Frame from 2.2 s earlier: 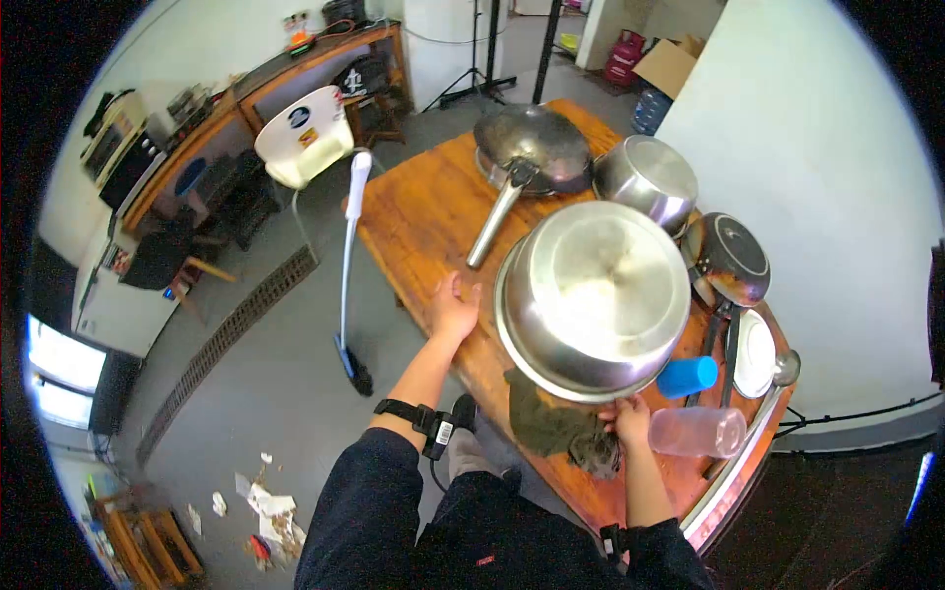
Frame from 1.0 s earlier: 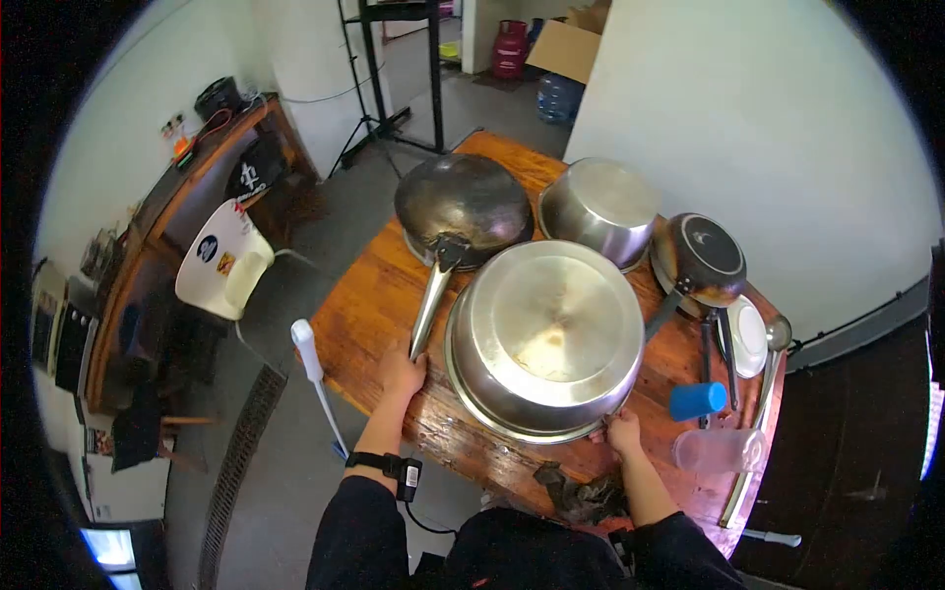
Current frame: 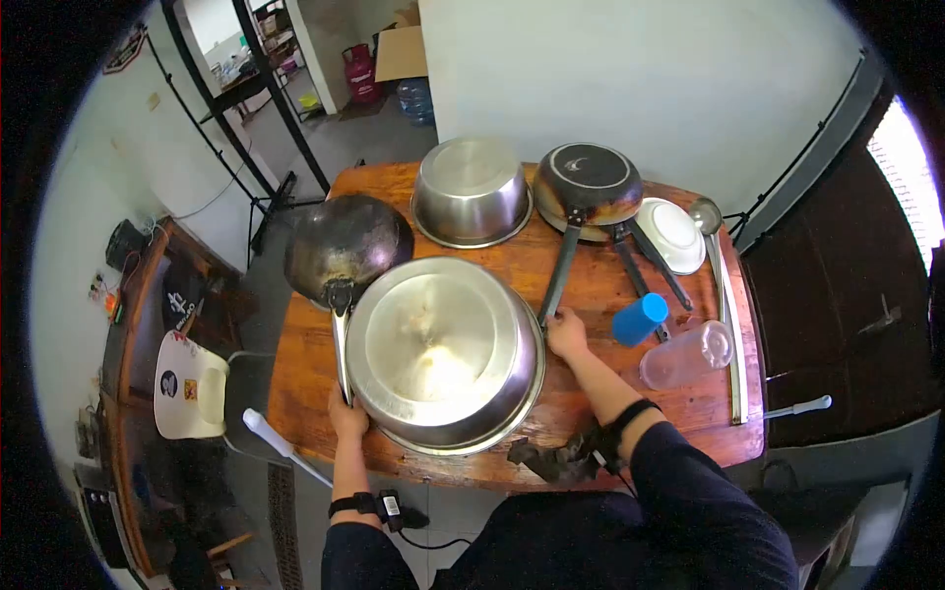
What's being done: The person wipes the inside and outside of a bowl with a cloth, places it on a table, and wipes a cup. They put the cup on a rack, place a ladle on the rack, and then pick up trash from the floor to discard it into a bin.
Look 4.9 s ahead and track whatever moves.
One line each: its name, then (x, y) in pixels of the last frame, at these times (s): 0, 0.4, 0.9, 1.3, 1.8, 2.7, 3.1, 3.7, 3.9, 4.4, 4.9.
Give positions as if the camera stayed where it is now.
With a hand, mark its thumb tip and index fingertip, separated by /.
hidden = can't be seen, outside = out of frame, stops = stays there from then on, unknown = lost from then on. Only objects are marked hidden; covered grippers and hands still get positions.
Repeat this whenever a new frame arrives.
large steel bowl: (443, 354) (443, 354) (444, 354) (449, 352) (486, 326) stops
olive green cloth: (561, 457) (561, 457) (561, 457) (561, 457) (561, 457) (561, 457) (561, 457) (561, 457) (561, 457) (561, 457) (591, 471)
clear plastic jar: (687, 355) (687, 355) (687, 355) (687, 355) (687, 355) (687, 355) (687, 355) (682, 352) (676, 356) (591, 464) outside
left hand: (354, 398)/(341, 380) (355, 399)/(340, 380) (355, 402)/(338, 383) (355, 399)/(339, 382) (357, 400)/(335, 382) (381, 399)/(343, 386) (533, 431)/(510, 412) (720, 369)/(692, 337) (713, 374)/(686, 349) (619, 505)/(578, 489) outside
right hand: (551, 320)/(555, 321) (576, 320)/(578, 324) (540, 357)/(545, 346) (552, 354)/(548, 336) (583, 338)/(585, 339) (627, 398)/(622, 382) (718, 423)/(714, 408) (780, 418)/(780, 409) (775, 420)/(774, 409) (698, 431)/(694, 403) (681, 524)/(652, 503)

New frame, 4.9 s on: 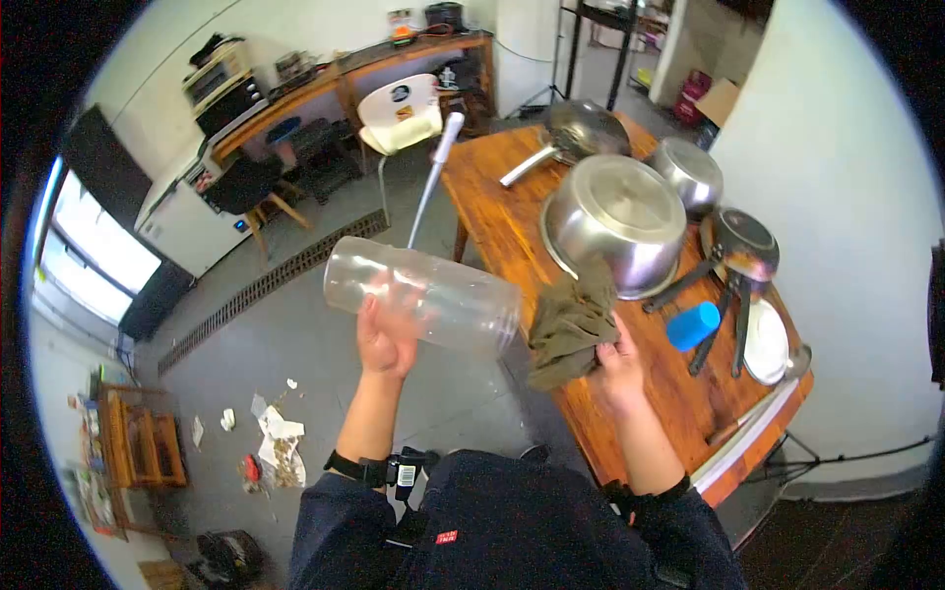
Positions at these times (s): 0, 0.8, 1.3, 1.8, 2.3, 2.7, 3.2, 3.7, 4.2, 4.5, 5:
olive green cloth: (570, 324) (307, 385) (331, 385) (394, 380) (416, 362) (405, 341) (404, 337) (593, 363) (571, 417) stops
clear plastic jar: (422, 296) (202, 373) (215, 364) (265, 338) (259, 335) (289, 335) (314, 335) (490, 378) (716, 393) (748, 399) (798, 390)
long steel ladle: (765, 398) (765, 398) (765, 398) (765, 398) (765, 398) (765, 398) (765, 398) (765, 398) (770, 395) (767, 395) (793, 489)
left hand: (367, 298)/(387, 269) (164, 390)/(183, 368) (173, 387)/(198, 343) (213, 363)/(257, 312) (225, 353)/(249, 319) (312, 399)/(299, 339) (335, 425)/(301, 362) (486, 449)/(495, 359) (707, 437)/(716, 383) (739, 440)/(750, 392) (789, 416)/(797, 379)
right hand: (589, 350)/(592, 314) (240, 426)/(225, 405) (266, 418)/(248, 395) (322, 414)/(312, 376) (355, 394)/(344, 359) (289, 407)/(267, 336) (291, 392)/(263, 341) (626, 378)/(649, 350) (736, 425)/(753, 432) (738, 428)/(744, 435) (739, 521)/(749, 521)

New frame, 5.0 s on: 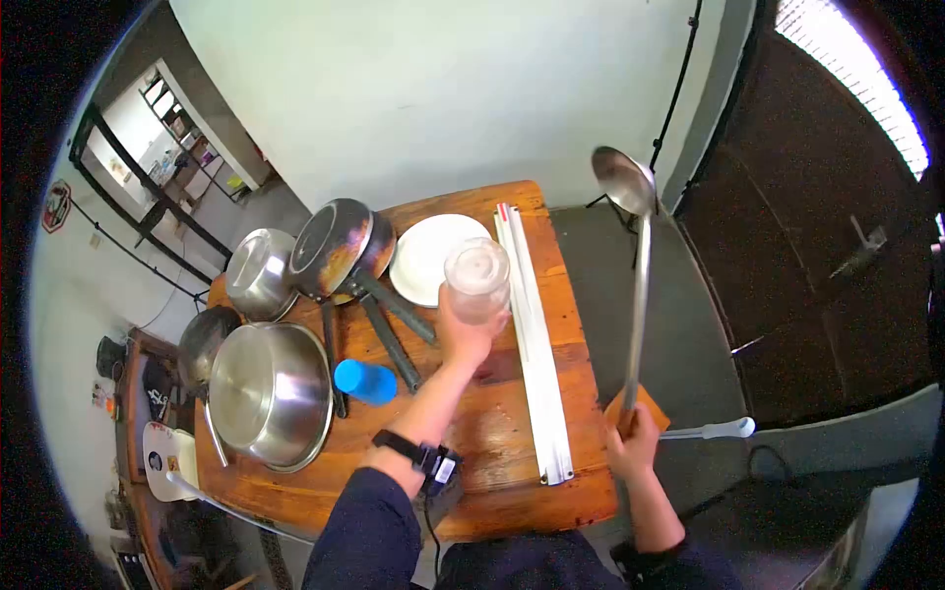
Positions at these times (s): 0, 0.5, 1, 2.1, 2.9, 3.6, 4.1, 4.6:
long steel ladle: (639, 280) (720, 340) (704, 317) outside outside outside hidden hidden
left hand: (503, 314)/(459, 284) (504, 291)/(461, 275) (519, 316)/(445, 285) outside outside outside unknown
right hand: (613, 425)/(624, 409) (666, 474)/(677, 460) (653, 484)/(664, 472) outside outside outside unknown

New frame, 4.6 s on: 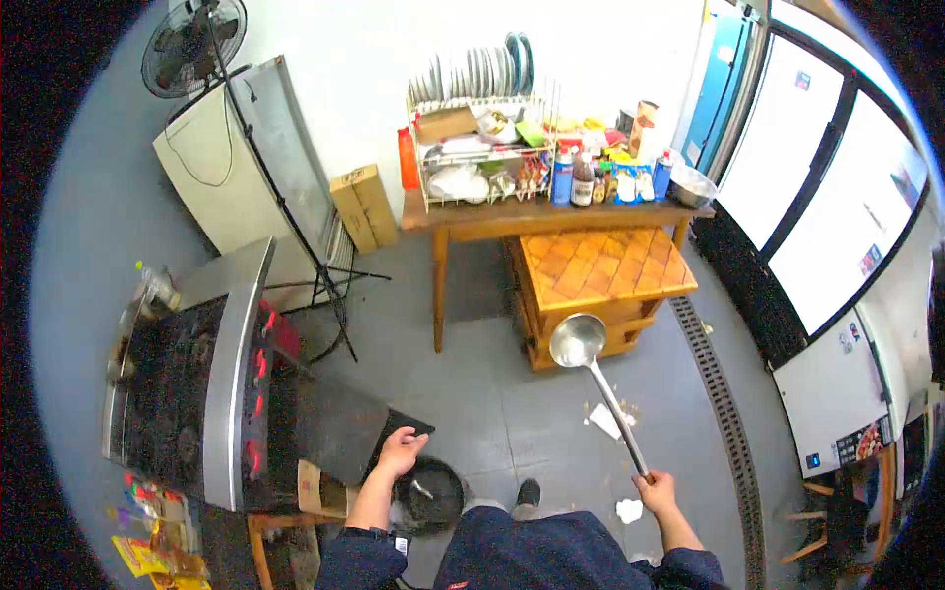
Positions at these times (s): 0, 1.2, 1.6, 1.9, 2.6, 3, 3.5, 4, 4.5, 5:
long steel ladle: (607, 391) (466, 131) (467, 108) (463, 98) (497, 116) (482, 123) (478, 131) (480, 124) (492, 132) hidden
left hand: (424, 438)/(412, 433) (423, 140)/(400, 101) (431, 111)/(411, 86) (428, 102)/(409, 77) (442, 116)/(421, 103) (420, 134)/(403, 126) (422, 144)/(405, 136) (417, 150)/(405, 144) (490, 199)/(489, 192) (636, 376)/(646, 367)
right hand: (635, 479)/(641, 485) (546, 108)/(543, 99) (523, 104)/(519, 91) (504, 98)/(497, 88) (509, 107)/(506, 102) (494, 117)/(490, 111) (482, 127)/(475, 120) (482, 123)/(477, 110) (582, 246)/(589, 250) outside

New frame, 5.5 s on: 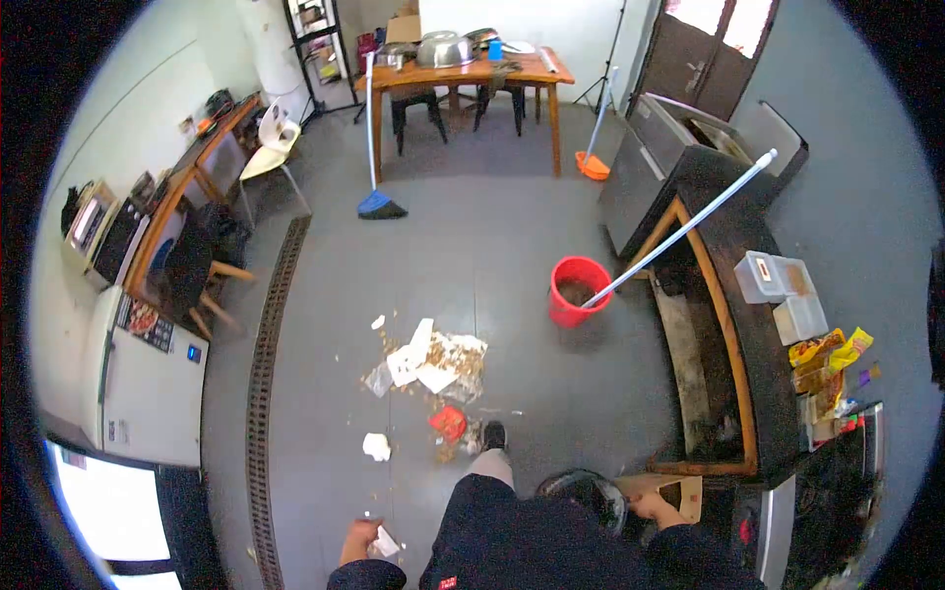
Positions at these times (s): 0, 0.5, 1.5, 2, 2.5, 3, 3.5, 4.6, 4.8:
olive green cloth: (501, 75) (501, 75) (501, 75) (501, 75) (502, 76) (509, 70) (513, 46) (493, 37) (490, 40)
blue plastic cup: (495, 50) (495, 50) (495, 50) (495, 50) (495, 50) (497, 50) (492, 35) (483, 34) (477, 37)
left hand: (382, 519)/(376, 525) (385, 410)/(380, 417) (417, 184)/(410, 193) (418, 118)/(412, 123) (479, 49)/(473, 46) (499, 46)/(496, 39) (488, 26)/(484, 26) (481, 29)/(475, 25) (475, 32)/(472, 30)
right hand: (628, 501)/(633, 500) (589, 299)/(593, 296) (588, 159)/(591, 161) (548, 90)/(551, 91) (511, 58)/(513, 55) (523, 51)/(519, 50) (518, 26)/(515, 27) (488, 17)/(486, 18) (483, 19)/(482, 22)

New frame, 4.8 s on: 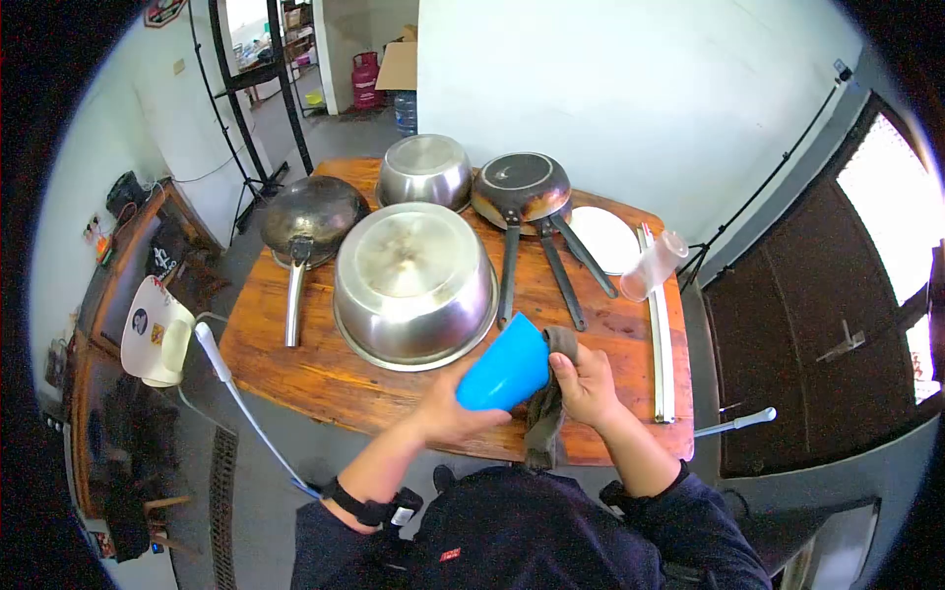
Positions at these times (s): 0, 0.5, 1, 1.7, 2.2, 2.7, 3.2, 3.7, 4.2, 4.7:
olive green cloth: (549, 395) (473, 406) (348, 409) (276, 457) (277, 475) (342, 512) (366, 513) (468, 468) (608, 409) (583, 434)
blue plastic cup: (505, 366) (425, 406) (369, 444) (270, 399) (280, 448) (316, 471) (344, 456) (427, 431) (508, 401) (524, 451)
left hand: (498, 416)/(489, 359) (429, 460)/(397, 397) (359, 474)/(323, 435) (296, 486)/(274, 435) (286, 504)/(237, 457) (305, 523)/(260, 466) (296, 449)/(296, 432) (417, 425)/(409, 401) (504, 359)/(514, 368) (503, 454)/(491, 445)
right hand: (551, 356)/(544, 349) (443, 398)/(441, 394) (331, 462)/(318, 441) (285, 496)/(253, 483) (279, 497)/(273, 479) (329, 560)/(305, 527) (349, 529)/(348, 513) (448, 478)/(426, 445) (605, 408)/(596, 395) (588, 428)/(569, 387)

